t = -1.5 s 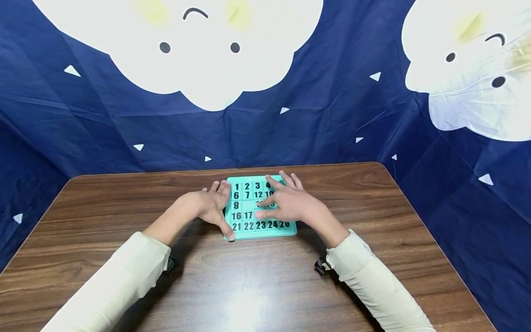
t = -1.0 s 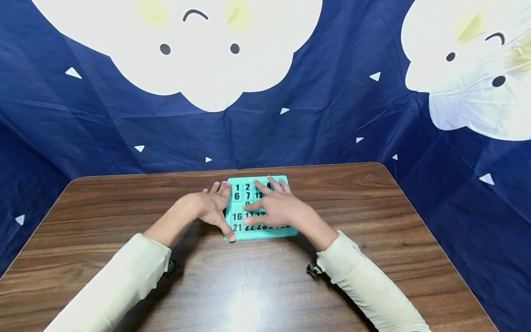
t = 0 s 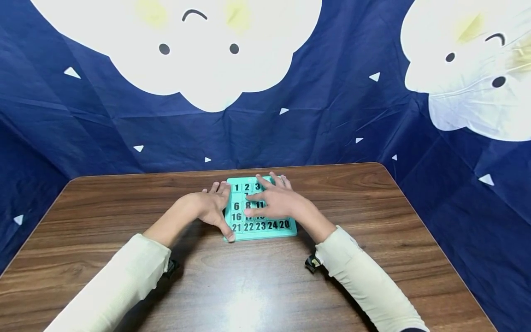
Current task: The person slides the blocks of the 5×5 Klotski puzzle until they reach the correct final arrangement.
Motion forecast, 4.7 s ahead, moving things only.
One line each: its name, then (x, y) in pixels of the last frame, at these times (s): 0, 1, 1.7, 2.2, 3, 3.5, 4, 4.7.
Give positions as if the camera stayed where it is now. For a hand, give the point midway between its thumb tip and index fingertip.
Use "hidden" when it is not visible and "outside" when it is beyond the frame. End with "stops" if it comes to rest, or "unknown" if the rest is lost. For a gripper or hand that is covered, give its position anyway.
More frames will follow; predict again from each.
number 8 tile: (248, 206) (248, 206) (248, 206) (250, 195) hidden hidden (258, 195) (258, 195)
number 12 tile: (258, 196) (258, 196) (259, 201) (249, 205) stops
right hand: (237, 206) (249, 209) (249, 209) (240, 206) (238, 206) (228, 211) (256, 207) (273, 213)

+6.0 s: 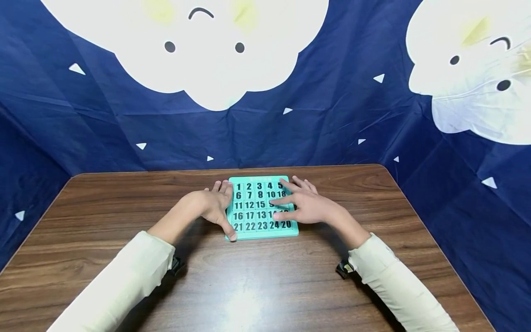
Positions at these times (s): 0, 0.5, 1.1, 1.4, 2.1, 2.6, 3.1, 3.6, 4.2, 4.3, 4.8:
number 15 tile: (261, 205) (261, 205) (261, 205) (261, 205) (261, 205) (262, 204) (270, 205) stops
right hand: (267, 208) (273, 208) (273, 204) (266, 210) (263, 213) (256, 216) (262, 218) (259, 228) (266, 216) unknown

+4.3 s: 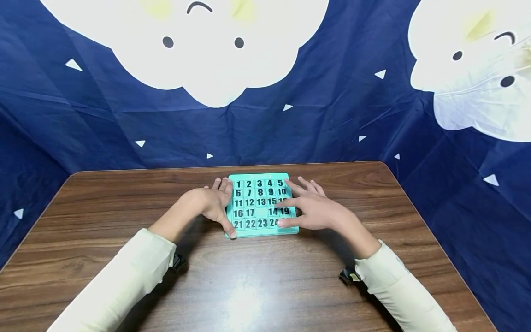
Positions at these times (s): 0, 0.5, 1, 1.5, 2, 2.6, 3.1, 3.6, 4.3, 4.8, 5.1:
number 12 tile: (250, 203) (250, 203) (250, 203) (250, 203) (250, 203) (249, 202) (244, 203) (238, 203) stops
number 13 tile: (261, 202) (261, 202) (261, 202) (261, 202) hidden hidden hidden (258, 202) (250, 203) stops
number 15 tile: (272, 202) (272, 202) (272, 202) (272, 202) (272, 202) (272, 202) (272, 202) (272, 202) (272, 202) (262, 202) (261, 202)
number 16 tile: (238, 213) (238, 213) (238, 213) (249, 213) stops
number 17 tile: (250, 213) (250, 213) (261, 212) hidden hidden (262, 213) stops

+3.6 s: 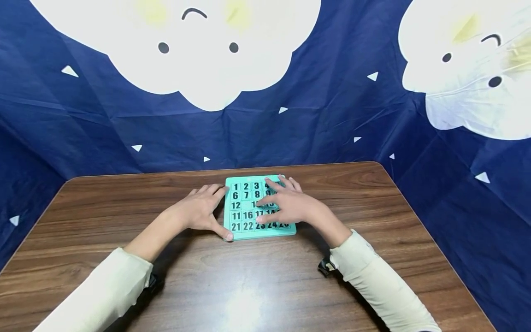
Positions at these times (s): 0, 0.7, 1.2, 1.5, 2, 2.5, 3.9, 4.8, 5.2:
number 14 tile: (270, 213) (270, 213) (270, 213) (271, 213) (269, 204) (263, 214) stops
number 15 tile: (269, 204) (269, 204) (259, 204) (258, 204) (258, 204) (258, 204) hidden (271, 213) (271, 213)
number 17 tile: (260, 214) (260, 214) (260, 214) (260, 214) (260, 214) (260, 214) (258, 204) (268, 204) (265, 203)
right hand: (248, 214) (262, 222) (257, 220) (262, 223) (262, 215) (255, 213) (253, 215) (255, 215) (255, 224)

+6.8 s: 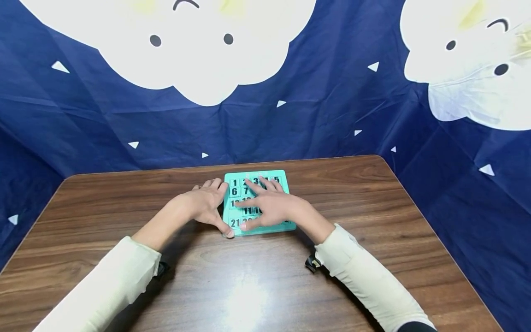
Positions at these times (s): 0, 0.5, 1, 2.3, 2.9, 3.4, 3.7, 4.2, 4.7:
number 13 tile: (246, 200) (242, 201) (235, 202) (235, 202) (235, 202) (235, 202) (235, 202) (235, 202) (246, 201)
number 17 tile: (262, 199) (262, 199) (262, 199) (262, 199) (258, 200) (259, 210) stops
right hand: (230, 218) (239, 216) (248, 212) (257, 214) (252, 210) (248, 214) (241, 211) (235, 208) (235, 217)

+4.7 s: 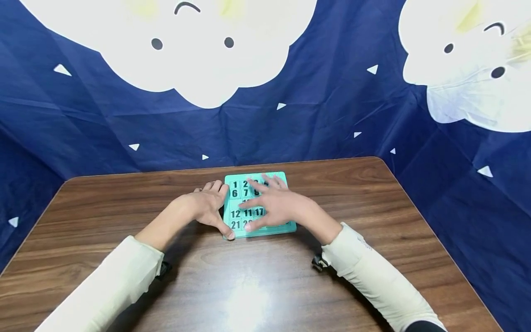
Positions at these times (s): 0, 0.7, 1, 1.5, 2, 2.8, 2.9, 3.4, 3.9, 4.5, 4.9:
number 14 tile: (258, 202) (258, 202) (258, 202) (258, 202) (258, 202) (257, 202) (252, 202) (246, 203) stops
number 15 tile: hidden (269, 201) (269, 201) (269, 201) (269, 201) (269, 201) (267, 201) (260, 202) stops
number 19 tile: (282, 210) (282, 210) (282, 210) (282, 210) (282, 210) (282, 210) (282, 210) (282, 210) (282, 210) (271, 210) (270, 211)
right hand: (235, 219) (260, 207) (276, 216) (260, 222) (229, 223) (248, 212) (246, 213) (256, 213) (263, 215) (266, 220) (272, 221)

